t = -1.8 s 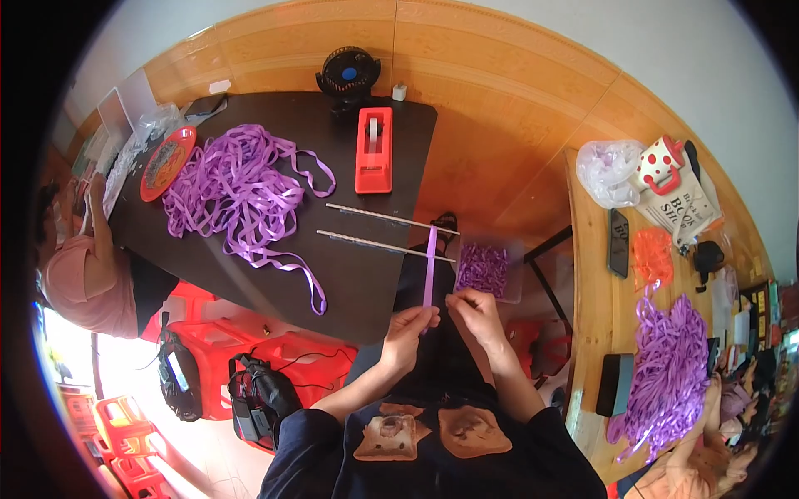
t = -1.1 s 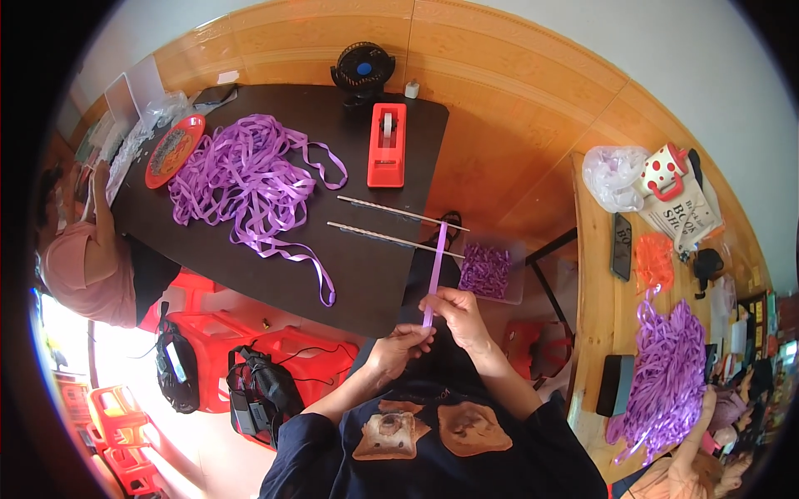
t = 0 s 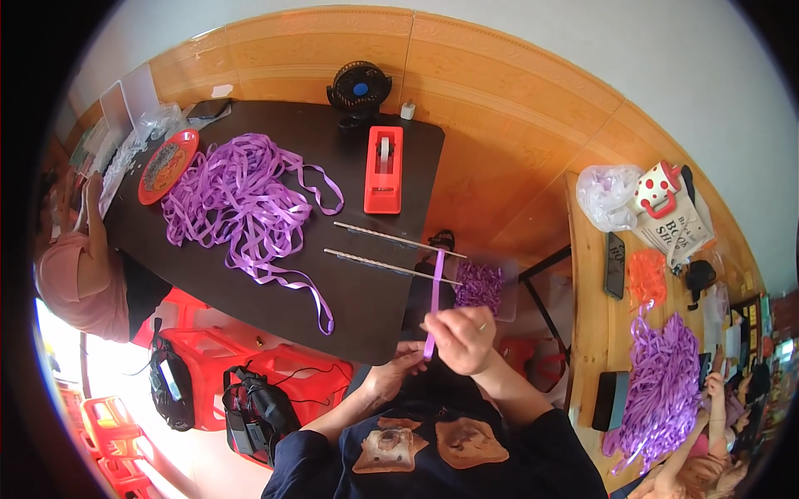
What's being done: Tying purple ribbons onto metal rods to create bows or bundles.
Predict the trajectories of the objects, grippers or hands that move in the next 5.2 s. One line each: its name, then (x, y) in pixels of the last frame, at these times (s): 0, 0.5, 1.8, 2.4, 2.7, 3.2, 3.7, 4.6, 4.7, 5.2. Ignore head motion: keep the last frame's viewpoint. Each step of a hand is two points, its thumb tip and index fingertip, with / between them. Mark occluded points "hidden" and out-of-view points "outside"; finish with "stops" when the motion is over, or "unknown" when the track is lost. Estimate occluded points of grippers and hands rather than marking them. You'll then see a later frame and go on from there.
purple ribbon loop: (436, 297) (444, 250) (434, 265) (436, 267) (438, 267) (438, 268) (440, 278) (444, 284) (440, 270) (439, 271)
piece of clear tape: hidden hidden hidden hidden hidden hidden (390, 171) (402, 207) (411, 218) (441, 267)
left hand: (420, 353)/(429, 350) (442, 287)/(441, 275) (436, 280)/(442, 271) (432, 286)/(440, 285) (415, 270)/(431, 279) (410, 267)/(442, 279) (415, 264)/(451, 276) (417, 269)/(452, 277) stops
right hand: (433, 328)/(430, 320) (443, 227)/(446, 231) (433, 291)/(427, 290) (430, 291)/(424, 296) (432, 286)/(428, 293) (435, 227)/(433, 225) (387, 174)/(386, 182) (401, 215)/(404, 217) (416, 224)/(419, 228) (445, 267)/(450, 273)

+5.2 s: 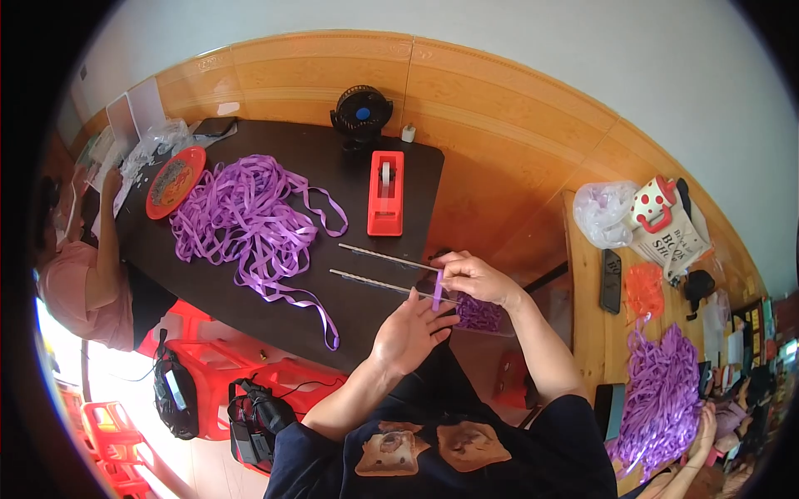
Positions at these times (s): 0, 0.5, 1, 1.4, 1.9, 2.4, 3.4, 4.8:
right hand: (443, 285)/(448, 291) (440, 286)/(448, 291) (435, 287)/(447, 286) (433, 283)/(450, 282) (457, 282)/(447, 283) (466, 286)/(458, 282) (465, 275)/(439, 260) (434, 289)/(433, 261)

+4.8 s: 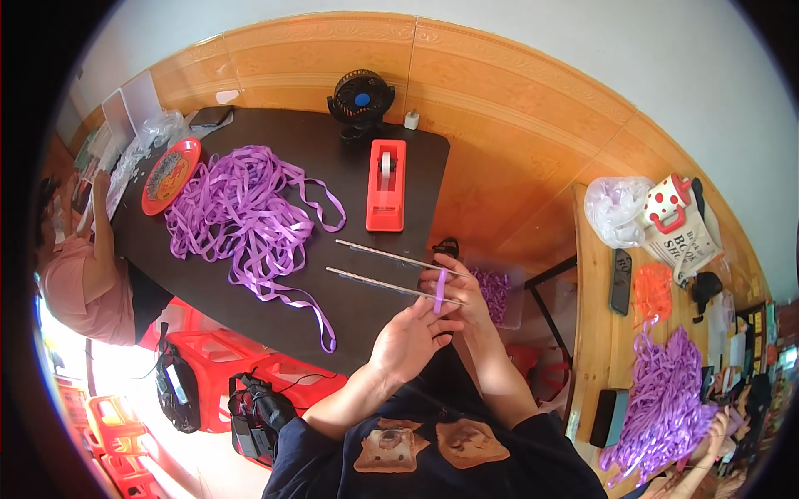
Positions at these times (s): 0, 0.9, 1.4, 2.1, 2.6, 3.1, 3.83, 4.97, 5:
purple ribbon loop: (317, 312) (317, 312) (317, 312) (317, 312) (317, 312) (317, 312) (317, 312) (457, 401) (474, 412)
left hand: (416, 300)/(447, 301) (417, 298)/(448, 300) (415, 298)/(447, 299) (414, 297)/(447, 299) (413, 298)/(445, 299) (414, 299)/(445, 299) (372, 353)/(360, 333) (284, 289)/(283, 275) (281, 287)/(279, 272)
right hand: (437, 286)/(437, 257) (446, 286)/(448, 248) (459, 276)/(436, 246) (443, 278)/(433, 244) (455, 284)/(436, 249) (463, 279)/(439, 248) (531, 273)/(533, 266) (529, 393)/(516, 390) (553, 384)/(536, 384)

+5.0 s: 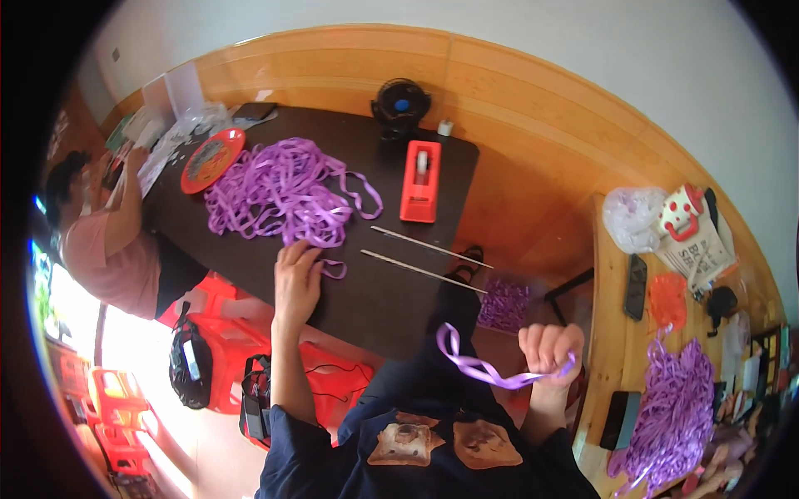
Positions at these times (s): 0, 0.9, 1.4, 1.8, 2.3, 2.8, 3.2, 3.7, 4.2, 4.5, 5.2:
purple ribbon loop: (491, 374) (515, 323) (500, 319) (485, 297) (472, 287) (470, 316) (477, 295) (462, 281) (465, 277) (473, 281) (495, 317)
left hand: (317, 265)/(317, 252) (494, 340)/(500, 342) (503, 339)/(519, 326) (494, 311)/(508, 258) (477, 306)/(488, 245) (479, 349)/(498, 302) (493, 337)/(507, 254) (485, 298)/(461, 219) (474, 308)/(474, 216) (482, 297)/(480, 214) (491, 309)/(505, 297)
right hand: (565, 362)/(549, 363) (531, 315)/(530, 303) (500, 312)/(496, 311) (494, 324)/(492, 317) (504, 317)/(498, 312) (499, 318)/(502, 316) (490, 321)/(496, 316) (484, 331)/(490, 323) (483, 341)/(487, 329) (484, 344)/(487, 332) (506, 332)/(509, 317)

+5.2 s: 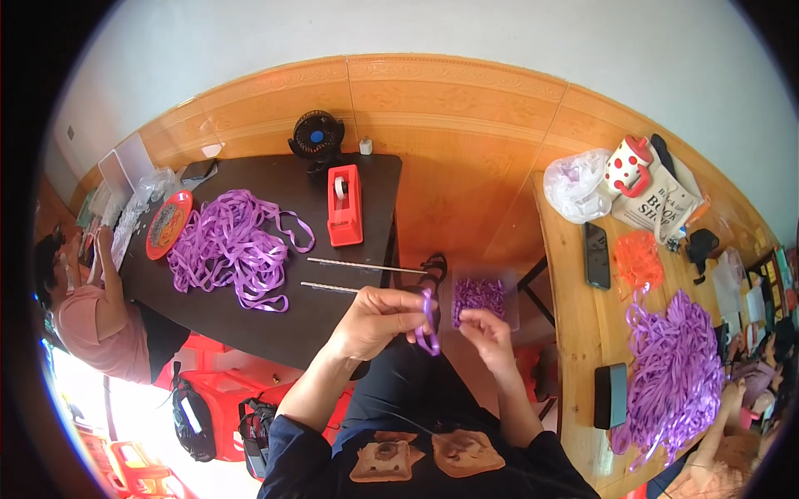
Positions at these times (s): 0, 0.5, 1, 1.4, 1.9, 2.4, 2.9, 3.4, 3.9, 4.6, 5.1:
purple ribbon loop: (428, 322) (428, 348) (415, 374) (427, 363) (419, 352) (431, 347) (424, 364) (420, 369) (422, 358) (427, 347) (425, 318)
left hand: (420, 315)/(432, 301) (422, 346)/(432, 341) (423, 352)/(429, 356) (415, 355)/(421, 343) (422, 349)/(424, 349) (429, 362)/(430, 358) (425, 364)/(431, 361) (428, 365)/(432, 366) (423, 358)/(422, 359) (419, 362)/(431, 345) (408, 339)/(418, 313)
right hand: (463, 331)/(464, 316) (437, 352)/(432, 342) (437, 356)/(432, 347) (438, 344)/(436, 341) (449, 333)/(443, 322) (450, 321)/(441, 312) (436, 359)/(432, 350) (436, 362)/(433, 355) (439, 350)/(433, 338) (447, 323)/(446, 316) (442, 332)/(444, 334)

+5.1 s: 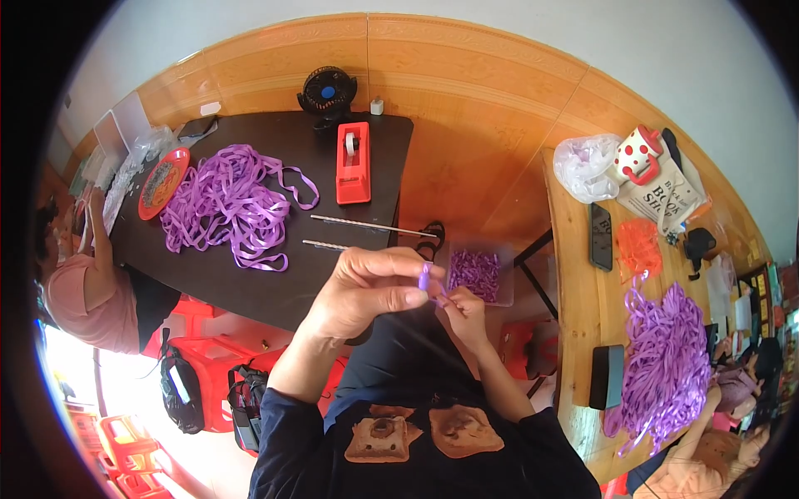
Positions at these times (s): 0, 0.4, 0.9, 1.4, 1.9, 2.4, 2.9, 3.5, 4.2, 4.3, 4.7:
purple ribbon loop: (432, 283) (429, 290) (436, 308) (437, 303) (444, 311) (432, 257) (416, 257) (411, 304) (408, 310) stops
left hand: (425, 299)/(438, 271) (419, 275)/(428, 253) (437, 315)/(443, 306) (437, 325)/(443, 312) (446, 323)/(453, 313) (428, 276)/(434, 271) (414, 268)/(417, 265) (407, 347)/(413, 347) (404, 365)/(406, 365) (404, 366)/(405, 365) (402, 356)/(403, 348)
right hand: (443, 301)/(445, 303) (438, 323)/(439, 328) (438, 304)/(436, 285) (453, 272)/(450, 271) (446, 293)/(437, 287) (442, 229)/(435, 222) (410, 245)/(407, 241) (408, 335)/(404, 336) (400, 380)/(396, 375) (400, 384)/(394, 377) (395, 392)/(391, 389)

